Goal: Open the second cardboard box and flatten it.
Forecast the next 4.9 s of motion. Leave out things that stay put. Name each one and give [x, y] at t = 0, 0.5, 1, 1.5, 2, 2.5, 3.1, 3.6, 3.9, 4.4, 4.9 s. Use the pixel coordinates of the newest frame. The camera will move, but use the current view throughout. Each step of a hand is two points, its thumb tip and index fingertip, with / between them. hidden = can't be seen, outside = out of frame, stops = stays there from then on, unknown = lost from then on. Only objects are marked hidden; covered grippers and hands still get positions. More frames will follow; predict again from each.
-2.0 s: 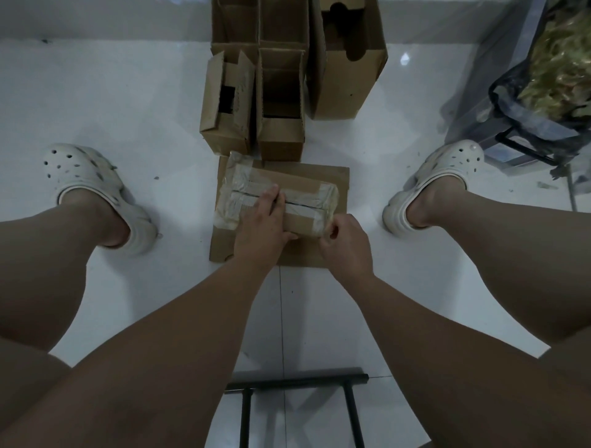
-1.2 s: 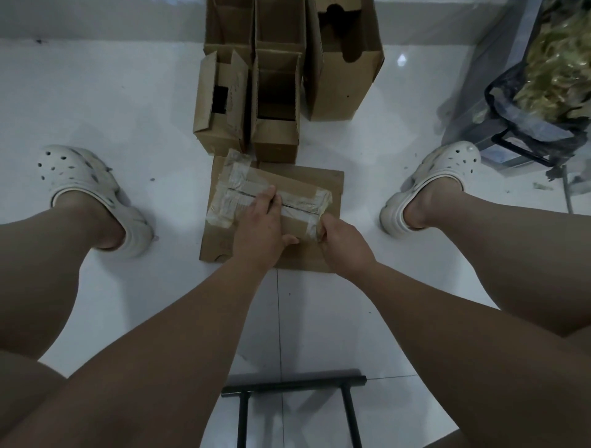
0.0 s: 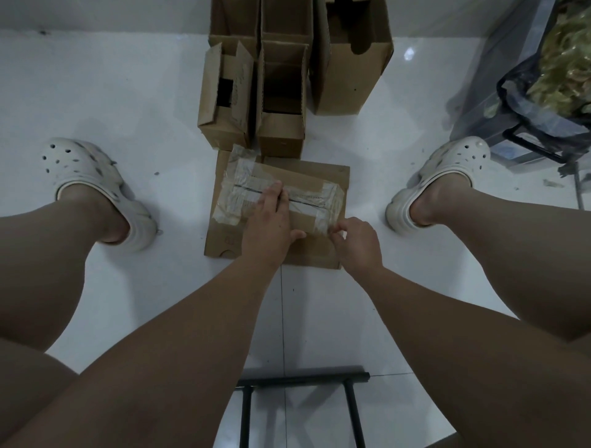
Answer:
left hand: [303, 229]/[279, 183] [301, 230]/[279, 182] [304, 231]/[280, 182] [297, 229]/[281, 182] [281, 222]/[280, 182] [280, 224]/[279, 182] [281, 224]/[281, 183] [282, 225]/[281, 184] [282, 224]/[280, 183] [283, 225]/[280, 182] [281, 229]/[280, 189]
right hand: [338, 233]/[332, 235] [325, 248]/[325, 250] [327, 260]/[326, 261] [314, 241]/[311, 243] [315, 246]/[310, 248] [362, 244]/[350, 248] [335, 190]/[333, 191] [333, 180]/[334, 198] [333, 188]/[336, 199] [332, 187]/[333, 194] [334, 197]/[330, 202]

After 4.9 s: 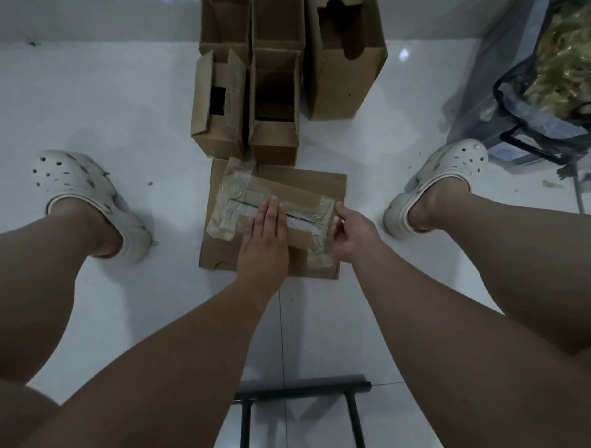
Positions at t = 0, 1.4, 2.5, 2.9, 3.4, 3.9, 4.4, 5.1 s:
left hand: [279, 238]/[276, 197] [279, 237]/[278, 197] [281, 236]/[278, 195] [280, 237]/[278, 196] [283, 235]/[280, 196] [282, 236]/[279, 196] [332, 255]/[299, 204] [317, 226]/[313, 233]
right hand: [332, 203]/[328, 209] [338, 200]/[331, 201] [335, 191]/[342, 185] [338, 197]/[344, 184] [330, 202]/[340, 204] [333, 197]/[335, 202] [327, 203]/[327, 204] [341, 219]/[359, 186]

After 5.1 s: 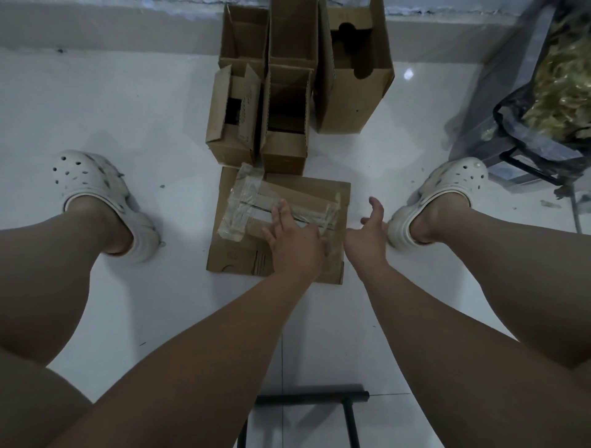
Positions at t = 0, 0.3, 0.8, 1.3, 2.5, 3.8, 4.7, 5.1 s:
small brown cardboard box: [286, 216] [287, 216] [288, 216] [288, 217] [284, 219] [273, 231] stops
clear yellowish packing tape: [284, 214] [284, 213] [283, 213] [282, 214] [267, 210] [264, 224] stops
left hand: [322, 234]/[317, 240] [325, 235]/[315, 236] [312, 229]/[305, 223] [301, 226]/[299, 214] [337, 196]/[310, 202] [274, 230]/[281, 229] [285, 223]/[286, 228] [283, 223]/[286, 227]
right hand: [345, 228]/[364, 197] [319, 235]/[340, 204] [319, 234]/[337, 205] [319, 236]/[339, 203] [328, 210]/[324, 205] [307, 211]/[308, 214] [305, 218]/[308, 215] [309, 224]/[308, 215]

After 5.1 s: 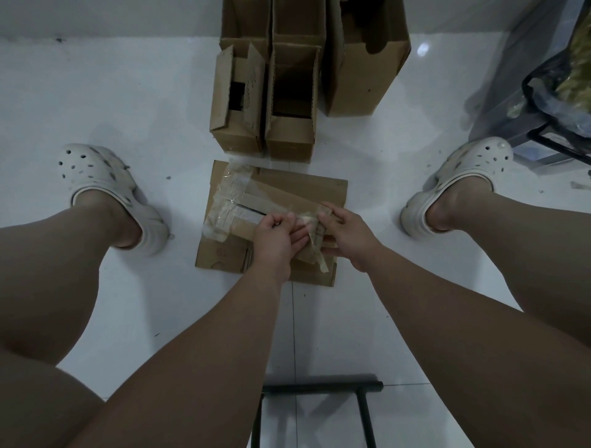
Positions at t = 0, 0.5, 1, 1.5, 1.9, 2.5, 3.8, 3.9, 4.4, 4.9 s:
clear yellowish packing tape: [269, 215] [268, 214] [265, 214] [266, 211] [265, 210] [259, 209] [245, 195] [245, 196] [243, 189] [234, 187]
left hand: [291, 213]/[294, 217] [293, 214]/[294, 219] [289, 212]/[292, 215] [330, 218]/[313, 222] [299, 219]/[301, 232] [286, 219]/[291, 227] [268, 196]/[284, 202] [267, 199]/[281, 203] [281, 182]/[270, 188] [263, 199]/[243, 190]
right hand: [318, 214]/[318, 203] [317, 203]/[318, 202] [318, 207]/[315, 202] [320, 205]/[317, 202] [321, 205]/[319, 201] [323, 204]/[322, 203] [286, 256]/[307, 199] [286, 256]/[308, 199] [282, 249]/[298, 197] [293, 242]/[294, 203]

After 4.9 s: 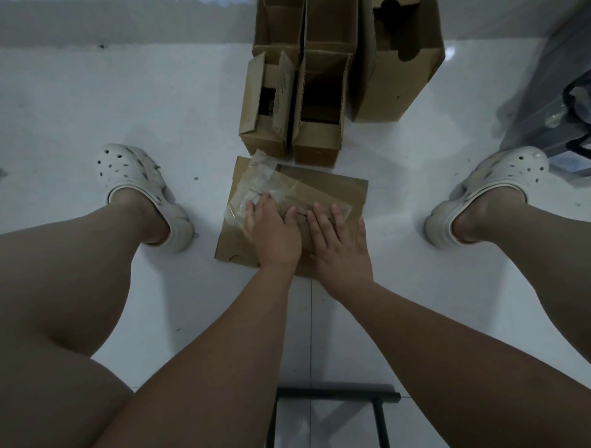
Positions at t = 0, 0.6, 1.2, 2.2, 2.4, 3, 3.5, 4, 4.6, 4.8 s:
small brown cardboard box: [299, 216] [300, 215] [301, 216] [311, 219] [311, 219] [312, 219] [312, 217] [313, 217] [324, 220] [324, 220]
clear yellowish packing tape: [260, 191] [254, 186] [265, 185] [253, 187] [261, 177] [272, 184] [250, 188] [235, 197] [303, 169] [310, 159]
left hand: [289, 204]/[269, 194] [241, 191]/[241, 204] [304, 197]/[282, 194] [229, 171]/[251, 184] [279, 190]/[245, 185] [261, 199]/[263, 207] [245, 185]/[248, 205] [229, 201]/[222, 199] [295, 149]/[290, 154] [328, 157]/[298, 129]
right hand: [315, 248]/[319, 209] [325, 248]/[320, 208] [291, 236]/[295, 190] [301, 245]/[306, 196] [302, 246]/[307, 196] [308, 248]/[311, 200] [310, 248]/[315, 198] [311, 246]/[318, 196] [346, 149]/[325, 163] [317, 131]/[298, 153]

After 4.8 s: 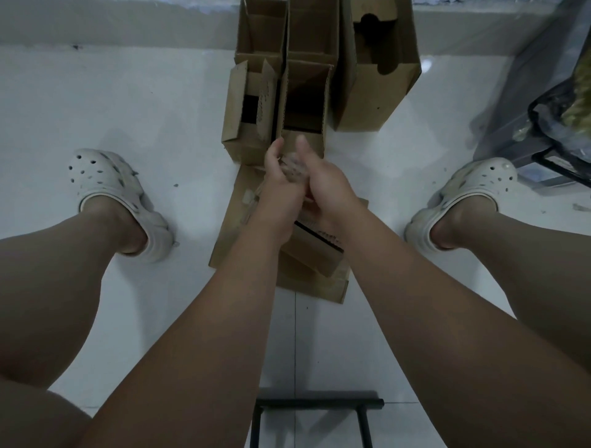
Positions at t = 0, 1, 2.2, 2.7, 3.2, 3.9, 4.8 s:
small brown cardboard box: [309, 232] [309, 232] [309, 232] [309, 232] [309, 232] [312, 241] [320, 255]
clear yellowish packing tape: [294, 168] [329, 188] [464, 82] [528, 99] outside stops
left hand: [311, 167]/[282, 138] [309, 161]/[305, 135] [447, 109]/[471, 94] [471, 116]/[493, 110] [370, 161]/[383, 154] [272, 209]/[262, 215] [283, 265]/[303, 232]
right hand: [300, 141]/[281, 162] [337, 153]/[318, 181] [490, 71]/[509, 60] unknown

